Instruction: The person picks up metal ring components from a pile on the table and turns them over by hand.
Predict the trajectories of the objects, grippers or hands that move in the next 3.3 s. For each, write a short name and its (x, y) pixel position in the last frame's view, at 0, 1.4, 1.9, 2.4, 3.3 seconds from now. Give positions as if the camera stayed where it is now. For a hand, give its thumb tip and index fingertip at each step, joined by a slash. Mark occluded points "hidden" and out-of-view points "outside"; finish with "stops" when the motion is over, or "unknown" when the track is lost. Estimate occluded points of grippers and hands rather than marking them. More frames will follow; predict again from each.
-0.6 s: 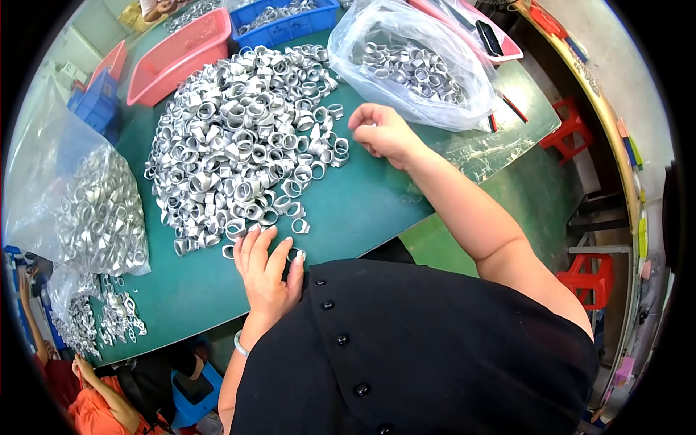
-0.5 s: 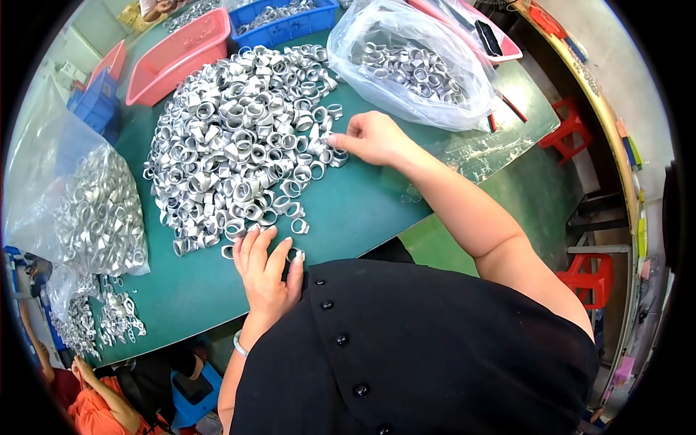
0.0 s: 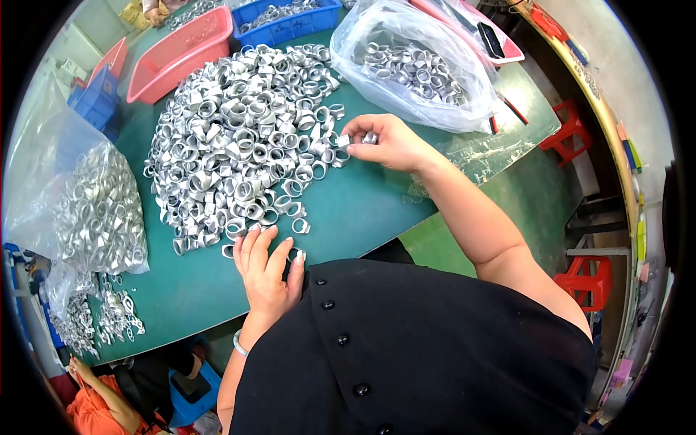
silver metal ring: (327, 156) (327, 156) (327, 156) (328, 154) (341, 151)
small bunch of silver rings: (370, 138) (376, 152) (378, 149) (378, 151) (377, 156)
right hand: (351, 153)/(347, 141) (362, 178)/(350, 160) (359, 171)/(354, 148) (332, 152)/(346, 156) (355, 164)/(356, 158)

